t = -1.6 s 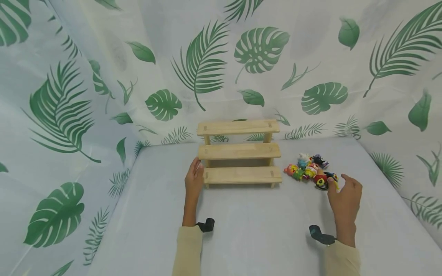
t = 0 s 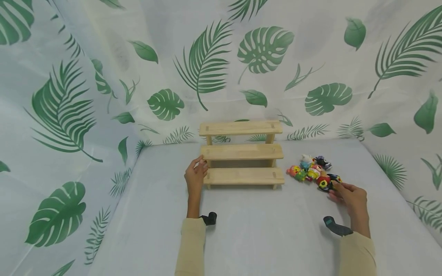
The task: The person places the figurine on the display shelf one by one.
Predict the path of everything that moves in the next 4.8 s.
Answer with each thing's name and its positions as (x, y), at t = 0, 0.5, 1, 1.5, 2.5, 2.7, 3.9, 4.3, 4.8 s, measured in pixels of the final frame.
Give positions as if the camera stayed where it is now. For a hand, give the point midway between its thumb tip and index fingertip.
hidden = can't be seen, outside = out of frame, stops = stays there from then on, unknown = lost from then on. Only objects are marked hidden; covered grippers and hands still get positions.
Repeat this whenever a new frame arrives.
yellow figurine with black eared hat: (334, 182) (334, 182) (334, 185) (328, 181) (263, 149) (256, 144) (219, 124) stops
right hand: (342, 184) (342, 184) (342, 186) (333, 182) (269, 150) (262, 144) (227, 127) (225, 126) (224, 124)

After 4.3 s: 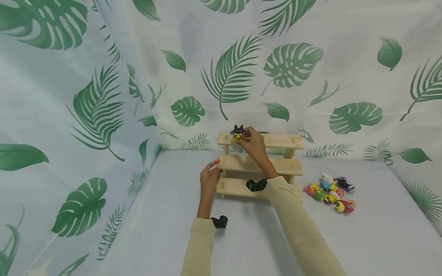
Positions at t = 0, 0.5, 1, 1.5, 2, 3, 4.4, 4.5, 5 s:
right hand: (245, 135) (244, 134) (244, 133) (244, 134) (243, 133) (246, 136) (285, 163) (289, 163) (332, 177)

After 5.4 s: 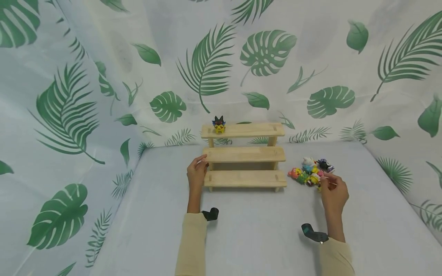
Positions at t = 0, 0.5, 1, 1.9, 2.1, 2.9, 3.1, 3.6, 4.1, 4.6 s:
red figurine with yellow top: (326, 186) (327, 186) (328, 187) (326, 181) (324, 176) (308, 168) (306, 163) (288, 139) (274, 123) (262, 120)
right hand: (330, 174) (333, 181) (335, 182) (334, 175) (334, 171) (313, 163) (306, 161) (288, 140) (276, 123) (265, 119)

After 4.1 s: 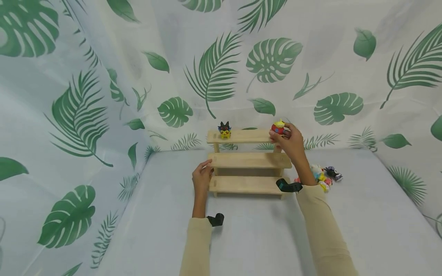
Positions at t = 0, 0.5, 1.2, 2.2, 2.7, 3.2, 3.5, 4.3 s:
red figurine with yellow top: (279, 129) (268, 125) stops
right hand: (281, 128) (271, 124) (270, 126) (271, 129) (272, 128) (273, 130) (275, 132) (311, 163)

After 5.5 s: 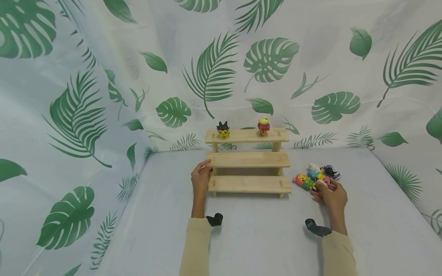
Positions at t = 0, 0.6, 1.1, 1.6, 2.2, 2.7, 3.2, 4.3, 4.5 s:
pink and white bear figurine: (323, 183) (324, 183) (329, 182) (334, 178) (326, 169) (292, 157) (257, 150) (228, 151) (227, 151)
right hand: (333, 181) (331, 182) (336, 181) (336, 174) (327, 167) (293, 158) (261, 151) (233, 152) (233, 152)

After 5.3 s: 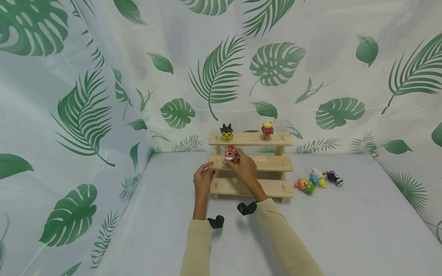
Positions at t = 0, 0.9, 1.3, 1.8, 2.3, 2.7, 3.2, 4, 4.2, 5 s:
yellow and green figurine with pink hat: (305, 186) (305, 186) (305, 186) (305, 186) (305, 186) (306, 186) (305, 185) (310, 184) (312, 180) (312, 173)
right hand: (235, 155) (236, 156) (237, 156) (260, 159) (318, 172) (317, 184) (316, 185) (318, 185) (318, 183) (312, 171)

